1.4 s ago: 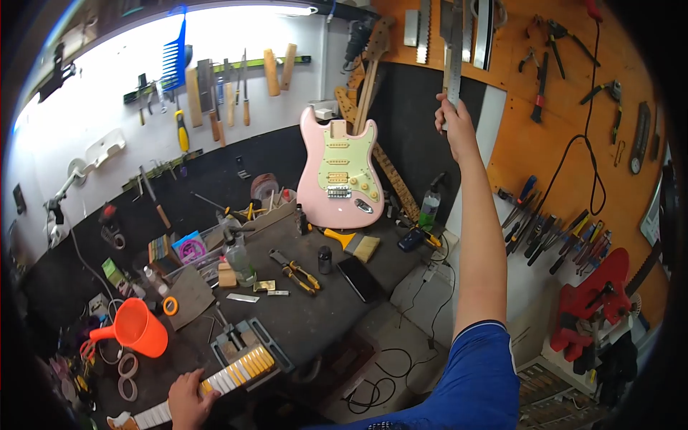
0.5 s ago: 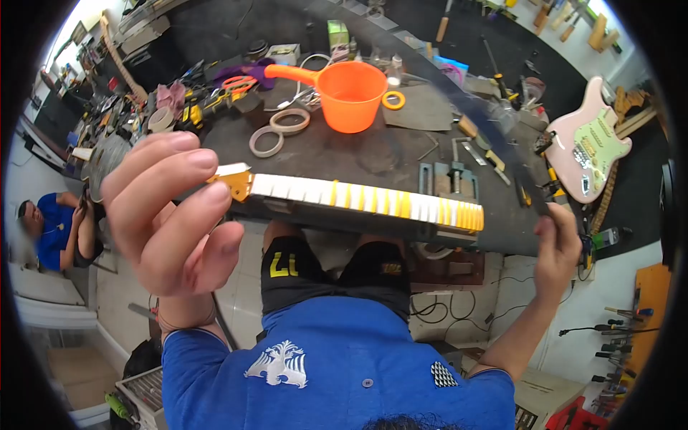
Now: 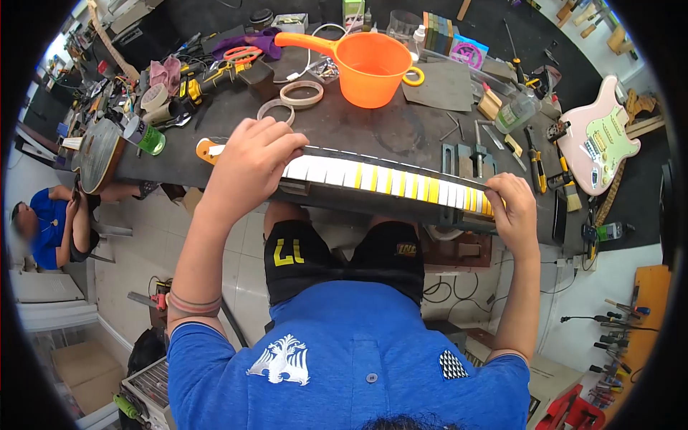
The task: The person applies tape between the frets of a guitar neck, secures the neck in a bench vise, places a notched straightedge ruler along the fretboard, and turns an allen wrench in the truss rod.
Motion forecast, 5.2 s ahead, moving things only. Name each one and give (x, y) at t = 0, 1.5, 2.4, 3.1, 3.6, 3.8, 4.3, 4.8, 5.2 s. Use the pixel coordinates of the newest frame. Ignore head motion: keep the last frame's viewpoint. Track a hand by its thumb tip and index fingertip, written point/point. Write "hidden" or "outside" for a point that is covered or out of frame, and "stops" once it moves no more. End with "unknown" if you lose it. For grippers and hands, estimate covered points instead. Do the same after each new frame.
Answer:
notched steel straightedge ruler: (382, 161) (371, 175) (391, 136) stops
small allen wrench: (449, 131) (449, 131) (452, 111) (329, 149) (242, 161) (246, 166) (256, 164) stops
left hand: (296, 154)/(299, 145) (301, 167)/(305, 159) (324, 121)/(330, 109) (279, 165)/(268, 126) (226, 163)/(227, 157) (228, 168)/(231, 161) (240, 175)/(241, 166) (239, 180)/(241, 169) (243, 169)/(243, 163)
right hand: (489, 192)/(491, 188) (473, 198)/(471, 191) (459, 115)/(460, 115) (337, 132)/(341, 134) (283, 170)/(284, 142) (296, 189)/(297, 143) (293, 191)/(297, 145) stops

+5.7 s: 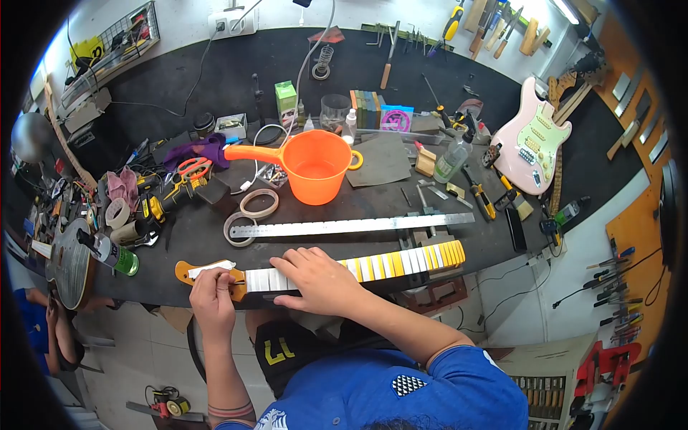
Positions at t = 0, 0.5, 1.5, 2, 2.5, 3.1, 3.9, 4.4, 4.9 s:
small allen wrench: (235, 283) (238, 284) (236, 283) (245, 270) hidden hidden hidden hidden hidden
long silver allen wrench: hidden hidden hidden hidden hidden hidden (371, 46) (315, 83) (228, 284)
left hand: (224, 274)/(225, 277) (232, 302)/(231, 297) (230, 285)/(229, 283) (227, 289)/(226, 287) (294, 240)/(289, 219) (291, 266)/(290, 257) (287, 273)/(285, 266) (256, 273)/(250, 258) (226, 285)/(222, 280)
right hand: (280, 300)/(277, 261) (279, 300)/(277, 261) (280, 300)/(276, 261) (269, 302)/(260, 257) (346, 161)/(339, 170) (407, 28)/(412, 29) (374, 41)/(368, 46) (327, 99)/(330, 108) (285, 278)/(284, 269)

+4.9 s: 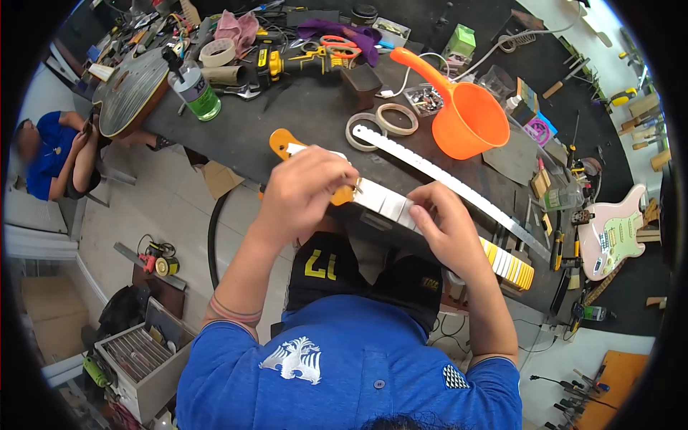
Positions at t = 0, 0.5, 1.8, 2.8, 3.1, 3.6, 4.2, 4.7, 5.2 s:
left hand: (350, 186)/(354, 178) (338, 187)/(348, 181) (344, 193)/(344, 186) (345, 189)/(350, 185) (334, 206)/(341, 202) (345, 196)/(346, 191) (333, 220)/(336, 209) (387, 231)/(363, 201) (380, 224)/(361, 201)
right hand: (411, 212)/(412, 202) (402, 224)/(414, 197) (390, 222)/(418, 211) (392, 225)/(417, 209) (391, 225)/(417, 207) (391, 224)/(417, 208) (393, 222)/(416, 209) (400, 197)/(404, 213) (416, 199)/(425, 211)

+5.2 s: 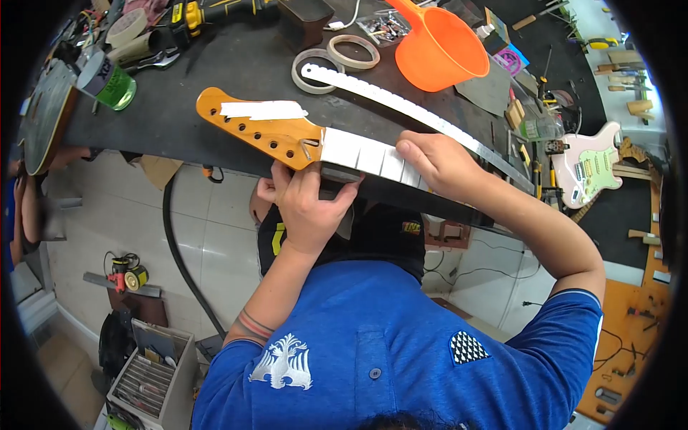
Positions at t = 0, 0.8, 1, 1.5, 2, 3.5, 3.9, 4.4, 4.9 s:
notched steel straightedge ruler: (432, 119) (432, 119) (432, 119) (432, 119) (432, 119) (432, 119) (432, 119) (417, 106) (413, 160)
long silver allen wrench: (305, 146) (305, 146) (305, 146) (305, 146) (317, 142) (321, 142) (270, 129) (305, 97) (342, 69)
left hand: (354, 180)/(327, 156) (352, 182)/(332, 145) (352, 183)/(331, 146) (304, 211)/(292, 194) (318, 132)/(320, 120) (311, 147)/(318, 142) (293, 110)/(299, 104) (342, 66)/(361, 39) (362, 148)/(386, 138)
right hand: (397, 144)/(405, 156) (395, 156)/(411, 160) (397, 157)/(410, 160) (395, 155)/(396, 133) (376, 180)/(392, 148) (380, 183)/(394, 147) (397, 171)/(407, 135) (470, 136)/(470, 134) (492, 199)/(498, 197)

